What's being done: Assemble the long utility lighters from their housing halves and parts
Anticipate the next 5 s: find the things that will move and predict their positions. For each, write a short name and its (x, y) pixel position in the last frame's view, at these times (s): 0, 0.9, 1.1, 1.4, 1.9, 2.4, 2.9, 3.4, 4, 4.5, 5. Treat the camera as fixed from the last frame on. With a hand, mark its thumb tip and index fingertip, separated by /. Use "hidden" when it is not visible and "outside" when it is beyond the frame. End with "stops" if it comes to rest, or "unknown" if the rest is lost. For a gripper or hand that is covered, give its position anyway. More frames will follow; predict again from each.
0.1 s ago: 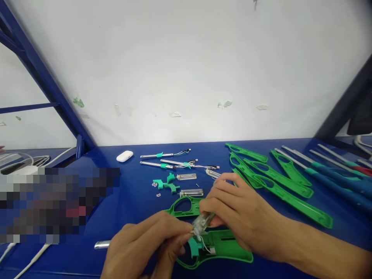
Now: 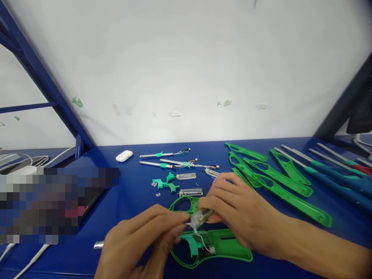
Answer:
clear fuel tank: (201, 218) (215, 218) (216, 221) (215, 223) (214, 224) (214, 226) (212, 224) (216, 220) (214, 236) stops
right hand: (209, 207)/(200, 210) (215, 206)/(246, 226) (214, 206)/(247, 223) (213, 208)/(246, 226) (214, 207)/(246, 225) (213, 209)/(242, 228) (207, 213)/(223, 231) (207, 227)/(210, 225) (211, 242)/(215, 242) (223, 244)/(209, 240) (219, 246)/(225, 250)

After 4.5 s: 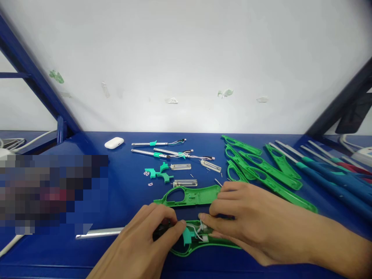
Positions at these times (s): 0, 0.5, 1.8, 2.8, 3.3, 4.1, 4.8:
green housing cover half: (193, 196) (193, 196) (193, 196) (191, 197) (186, 198) (185, 197) (185, 202)
left hand: (153, 234)/(189, 230) (159, 238)/(193, 234) (174, 235)/(182, 231) (169, 207)/(171, 192) (151, 200)/(159, 197) (147, 223)/(159, 230) (144, 221)/(158, 233)
right hand: (215, 233)/(201, 229) (211, 236)/(216, 239) (211, 237)/(210, 234) (209, 204)/(198, 195) (211, 203)/(196, 196) (207, 201)/(196, 194) (206, 203)/(193, 198)

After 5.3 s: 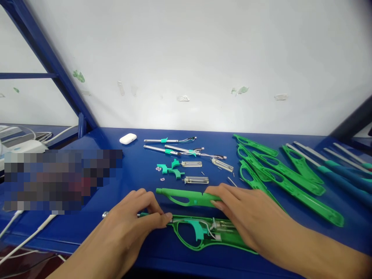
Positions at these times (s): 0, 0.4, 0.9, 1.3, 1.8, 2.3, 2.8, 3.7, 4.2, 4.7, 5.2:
green lighter body with trigger and metal nozzle: (208, 234) (207, 233) (207, 233) (208, 232) (212, 232) (208, 238) (209, 235) (206, 227) (203, 217) (206, 220) (198, 219)
green housing cover half: (199, 198) (198, 199) (198, 199) (198, 199) (212, 181) (216, 218) (213, 230) (210, 226) (206, 216) (209, 219) (201, 217)
left hand: (146, 215)/(167, 223) (145, 221)/(171, 222) (149, 219)/(168, 226) (148, 225)/(179, 214) (151, 221)/(174, 217) (146, 219)/(173, 204) (173, 226)/(184, 212) (148, 218)/(152, 211) (141, 212)/(164, 202) unknown
right hand: (219, 201)/(205, 196) (220, 201)/(205, 197) (218, 200)/(204, 195) (218, 201)/(204, 196) (234, 176)/(222, 184) (225, 231)/(216, 209) (221, 237)/(215, 231) (215, 233)/(223, 222) (226, 228)/(207, 206) (230, 240)/(211, 205) (212, 223)/(199, 214)

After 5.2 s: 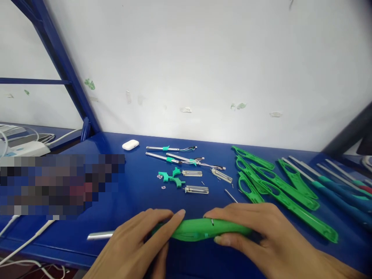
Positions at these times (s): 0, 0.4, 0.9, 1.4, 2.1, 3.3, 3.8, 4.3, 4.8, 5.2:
green lighter body with trigger and metal nozzle: (199, 229) (184, 220) (184, 220) (178, 222) (175, 222) (189, 229) stops
green housing cover half: (203, 226) (190, 219) (190, 218) (186, 226) hidden hidden hidden hidden hidden hidden
screwdriver with clear purple and red handle: (231, 197) (231, 197) (258, 198) (244, 176) (248, 176) (230, 214) (230, 215) (230, 217) (231, 216) (232, 186)
left hand: (154, 238)/(178, 214) (159, 220)/(171, 206) (173, 236)/(189, 211) (154, 221)/(184, 210) (173, 234)/(179, 208) (184, 235)/(194, 216) stops
right hand: (213, 233)/(201, 224) (233, 183)/(234, 193) (239, 173)/(241, 190) (235, 181)/(235, 185) (241, 185)/(239, 187) (214, 214)/(225, 228) (219, 224)/(230, 236) (213, 225)/(231, 239) (214, 224)/(231, 240) (227, 187)/(221, 182)

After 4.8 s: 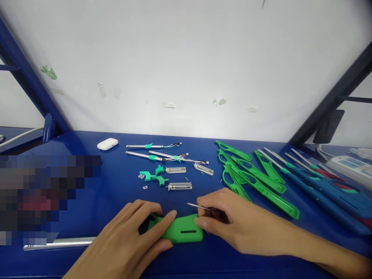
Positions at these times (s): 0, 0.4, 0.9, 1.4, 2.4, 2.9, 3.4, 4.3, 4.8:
screwdriver with clear purple and red handle: (212, 210) (212, 181) (223, 158) (214, 169) (219, 193) (216, 202) (217, 204) (219, 208) (218, 205)
left hand: (166, 238)/(177, 217) (167, 236)/(179, 215) (166, 237)/(182, 210) (166, 236)/(179, 213) (165, 238)/(178, 216) (166, 238)/(178, 215) stops
right hand: (197, 219)/(212, 232) (208, 182)/(203, 178) (217, 170)/(206, 162) (204, 188)/(200, 188) (204, 210)/(218, 165) (222, 198)/(217, 182) (220, 204)/(219, 185) (225, 212)/(212, 195) (225, 209)/(208, 190)

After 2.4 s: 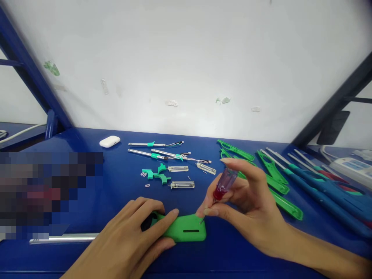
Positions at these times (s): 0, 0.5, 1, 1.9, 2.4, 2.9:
screwdriver with clear purple and red handle: (220, 192) (217, 202) (218, 204) (220, 208) (219, 205) (220, 210)
right hand: (208, 209)/(224, 163) (227, 198)/(225, 181) (226, 204)/(227, 184) (231, 212)/(220, 194) (231, 209)/(215, 189) (227, 210)/(216, 196)

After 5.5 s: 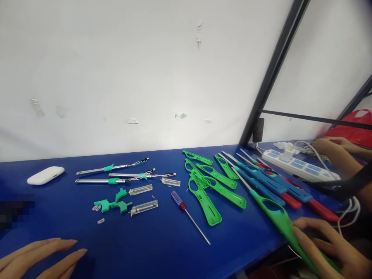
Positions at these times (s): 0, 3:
metal nozzle tube with teal collar and wires: (112, 181) outside
green housing half: (203, 201) (158, 224)

